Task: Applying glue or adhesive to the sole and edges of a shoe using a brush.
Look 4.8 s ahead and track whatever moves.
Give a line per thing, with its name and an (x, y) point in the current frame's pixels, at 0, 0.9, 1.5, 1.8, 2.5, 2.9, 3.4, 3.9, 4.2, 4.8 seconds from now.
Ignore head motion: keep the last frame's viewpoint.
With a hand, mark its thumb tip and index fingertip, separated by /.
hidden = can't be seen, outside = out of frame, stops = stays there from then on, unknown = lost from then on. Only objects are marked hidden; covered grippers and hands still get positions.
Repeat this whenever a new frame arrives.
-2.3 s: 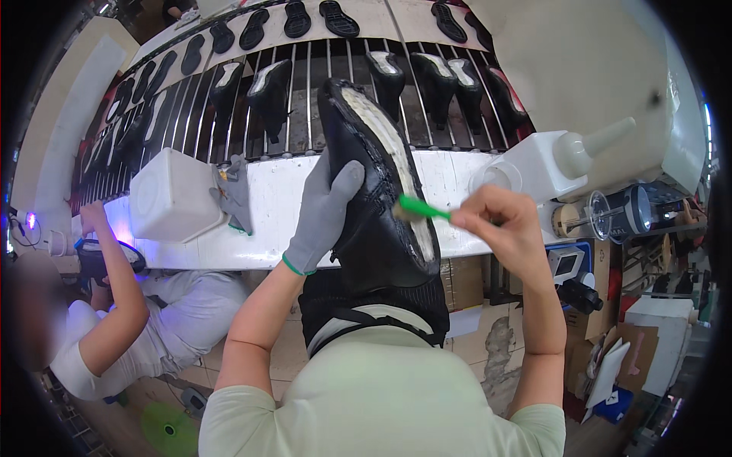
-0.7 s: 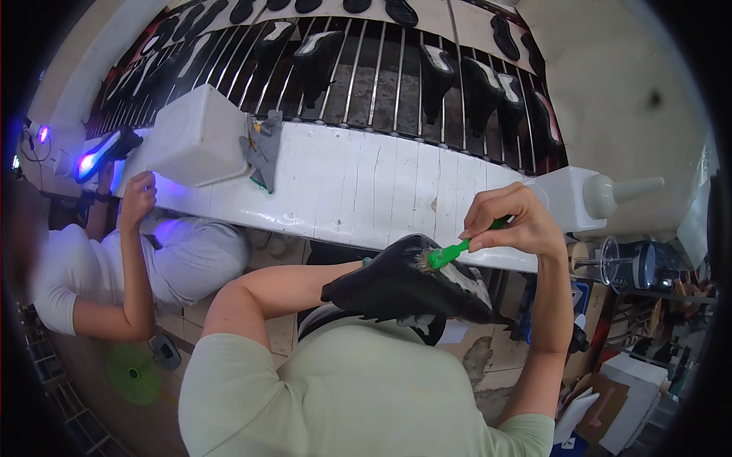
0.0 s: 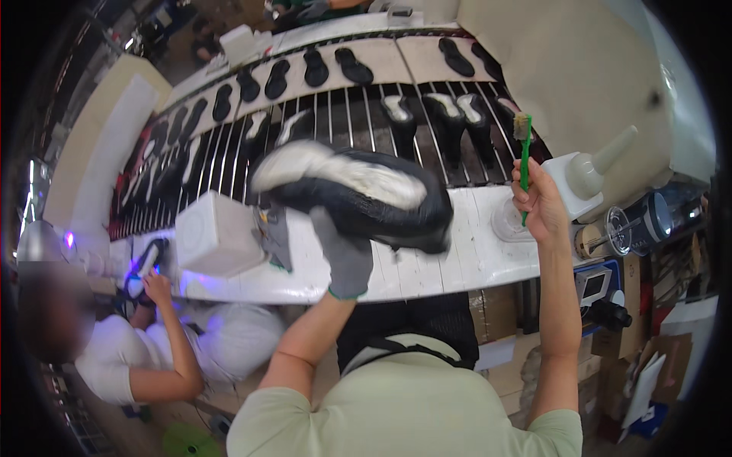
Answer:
green toothbrush: (525, 163) (478, 233) (460, 254) (470, 265) (474, 259) (486, 270) (479, 239) (495, 232) (491, 250) (496, 253)
black shoe with white underside: (360, 197) (363, 210) (408, 278) (412, 298) (423, 301) (427, 310) (388, 258) (382, 251) (372, 242) (351, 221)
left hand: (310, 214)/(332, 183) (357, 224)/(367, 209) (404, 227)/(432, 233) (459, 272)/(466, 272) (470, 282)/(463, 281) (477, 300)/(474, 295) (398, 229)/(411, 215) (367, 204)/(392, 214) (377, 255)/(345, 218) (353, 260)/(355, 230)
right hand: (532, 160)/(515, 165) (487, 238)/(487, 230) (471, 262)/(475, 251) (479, 272)/(479, 259) (485, 267)/(491, 254) (494, 269)/(496, 257) (486, 240)/(486, 239) (500, 236)/(502, 233) (494, 254)/(485, 260) (500, 254)/(488, 257)

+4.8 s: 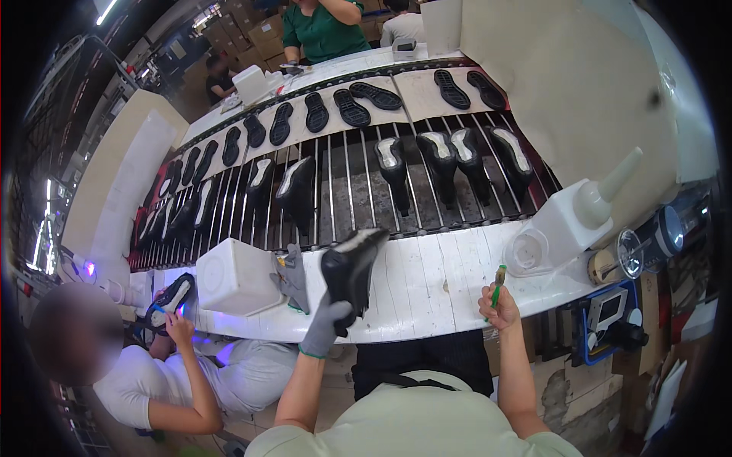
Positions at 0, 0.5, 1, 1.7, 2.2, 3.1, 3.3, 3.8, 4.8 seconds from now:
green toothbrush: (498, 291) (499, 286) (495, 286) (492, 286) (487, 165) (478, 146) (456, 157) (502, 212) (541, 263)
black shoe with white underside: (351, 268) (332, 170) stops
black shoe with white underside: (437, 160) (437, 160) (437, 160) (437, 160) (437, 160) (437, 160) (436, 160) (431, 235) (384, 306)
black shoe with white underside: (470, 158) (470, 158) (470, 158) (470, 158) (463, 151) (461, 137) (464, 146) stops
left hand: (350, 307)/(355, 277) (344, 227)/(308, 217) (394, 269)/(386, 249) (394, 270)/(386, 251) unknown
right hand: (501, 292)/(490, 296) (503, 284)/(493, 292) (497, 288)/(490, 289) (495, 289)/(486, 287) (469, 180)/(482, 159) (458, 152)/(473, 134) (436, 172)/(456, 152) (465, 243)/(465, 205) (546, 271)/(545, 274)

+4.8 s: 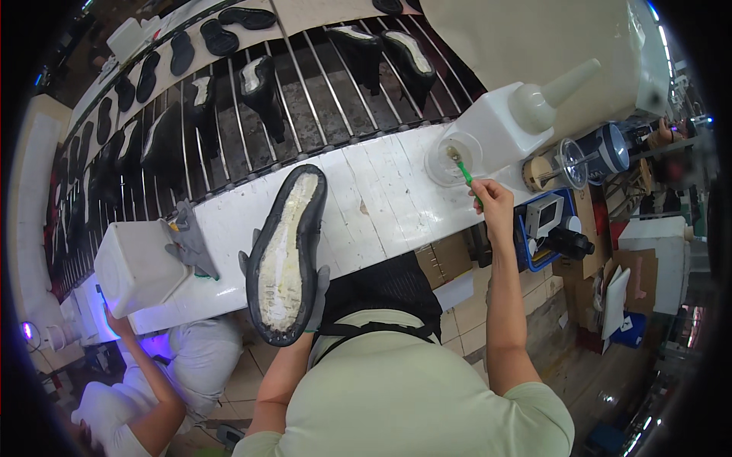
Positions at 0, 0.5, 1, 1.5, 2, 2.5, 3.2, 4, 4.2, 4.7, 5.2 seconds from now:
green toothbrush: (465, 174) (371, 241) (371, 254) (365, 208) (371, 228) (364, 220) (369, 287) (385, 242) (386, 259) (366, 223) (374, 197)
black shoe with white underside: (286, 254) (331, 252) (335, 252) (333, 252) (332, 254) (331, 255) (326, 259) (338, 279) (337, 266) (340, 234) (349, 221)
left hand: (314, 267)/(287, 247) (346, 258)/(322, 228) (356, 260)/(311, 239) (360, 263)/(317, 252) (358, 263)/(318, 254) (362, 260)/(314, 253) (351, 254)/(317, 232) (361, 283)/(347, 227) (360, 287)/(350, 218) (341, 275)/(357, 223) (338, 265)/(360, 211)
right hand: (473, 183)/(471, 186) (383, 246)/(380, 240) (376, 259)/(378, 253) (376, 215)/(384, 218) (380, 224)/(389, 226) (377, 224)/(383, 228) (376, 288)/(379, 279) (393, 249)/(397, 244) (390, 264)/(397, 257) (382, 225)/(392, 215) (391, 204)/(407, 195)

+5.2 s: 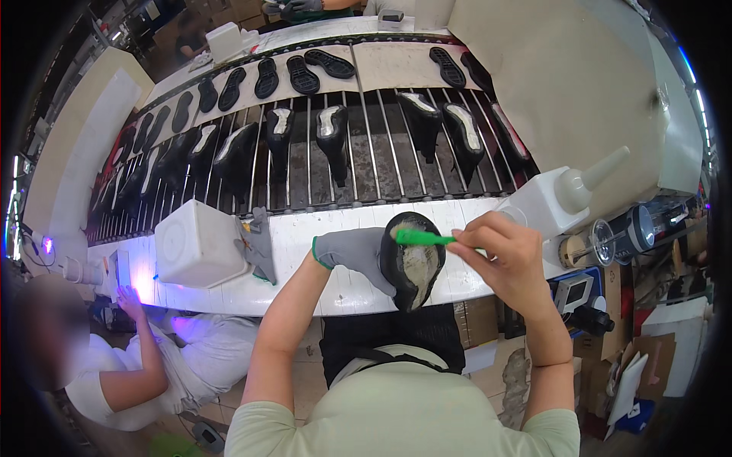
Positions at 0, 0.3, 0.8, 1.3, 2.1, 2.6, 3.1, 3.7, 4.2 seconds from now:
green toothbrush: (441, 240) (437, 226) (442, 260) (440, 245) (440, 247) (515, 239) (507, 243) (447, 256) (442, 219)
black shoe with white underside: (412, 259) (410, 253) (388, 242) (408, 258) (395, 242) (359, 240) (322, 271) (391, 258) (396, 257)
left hand: (392, 295)/(419, 255) (388, 287)/(412, 252) (381, 279)/(397, 239) (408, 297)/(416, 249) (393, 280)/(403, 239) (333, 233)/(348, 224) (291, 251)/(335, 252) (359, 238)/(379, 234) (392, 268)/(381, 229)
right hand: (453, 247)/(466, 243) (448, 231)/(460, 219) (451, 262)/(455, 254) (446, 248)/(452, 243) (447, 248)/(454, 242) (520, 248)/(525, 248) (512, 255)/(511, 252) (454, 261)/(459, 249) (448, 226)/(454, 221)

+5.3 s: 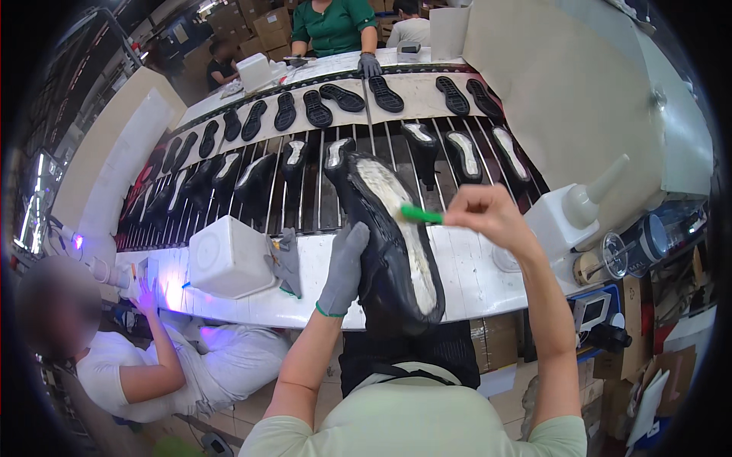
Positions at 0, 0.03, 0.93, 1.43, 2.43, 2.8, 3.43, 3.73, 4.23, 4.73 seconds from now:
green toothbrush: (437, 218) (441, 230) (441, 256) (438, 241) (443, 267) (446, 269) (495, 176) (454, 178) (446, 206) (472, 267)
black shoe with white underside: (391, 243) (390, 239) (390, 247) (391, 246) (413, 309) (423, 324) (362, 243) (386, 246) (388, 239) (372, 236)
left hand: (366, 225)/(383, 222) (360, 220)/(377, 217) (365, 226)/(376, 225) (368, 219)/(382, 223) (429, 266)/(447, 267) (426, 295)/(441, 293) (388, 244)/(362, 215) (392, 265)/(364, 269) (393, 243)/(381, 240) (374, 245)/(365, 227)
right hand: (449, 227)/(456, 227) (449, 235)/(456, 235) (451, 258)/(456, 253) (448, 244)/(454, 239) (452, 268)/(452, 259) (452, 267)/(449, 259) (508, 181)/(496, 185) (465, 191)/(466, 187) (455, 215)/(458, 214) (477, 281)/(478, 279)

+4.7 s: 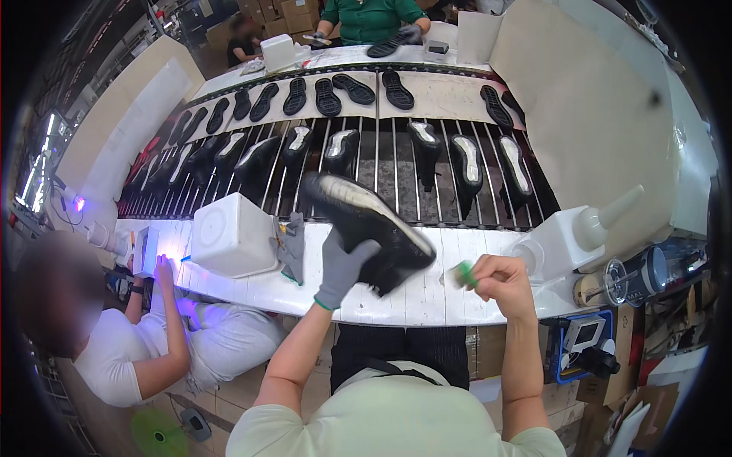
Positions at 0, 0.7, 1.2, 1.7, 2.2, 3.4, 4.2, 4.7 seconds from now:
green toothbrush: (469, 275) (493, 283) (495, 290) (489, 272) (506, 278) (495, 278) stops
black shoe with white underside: (372, 231) (382, 269) (379, 164) (377, 154) stops
left hand: (372, 240)/(365, 221) (374, 326)/(367, 262) (389, 192)/(375, 163) (396, 220)/(379, 198) (401, 220)/(395, 207) (414, 211)/(396, 193) (409, 210)/(394, 198) (407, 210)/(393, 200)
right hand: (472, 290)/(473, 288) (500, 285)/(487, 285) (500, 292)/(489, 291) (493, 275)/(486, 271) (509, 275)/(506, 272) (364, 309)/(347, 314) (377, 319)/(353, 320) (383, 312)/(370, 311)

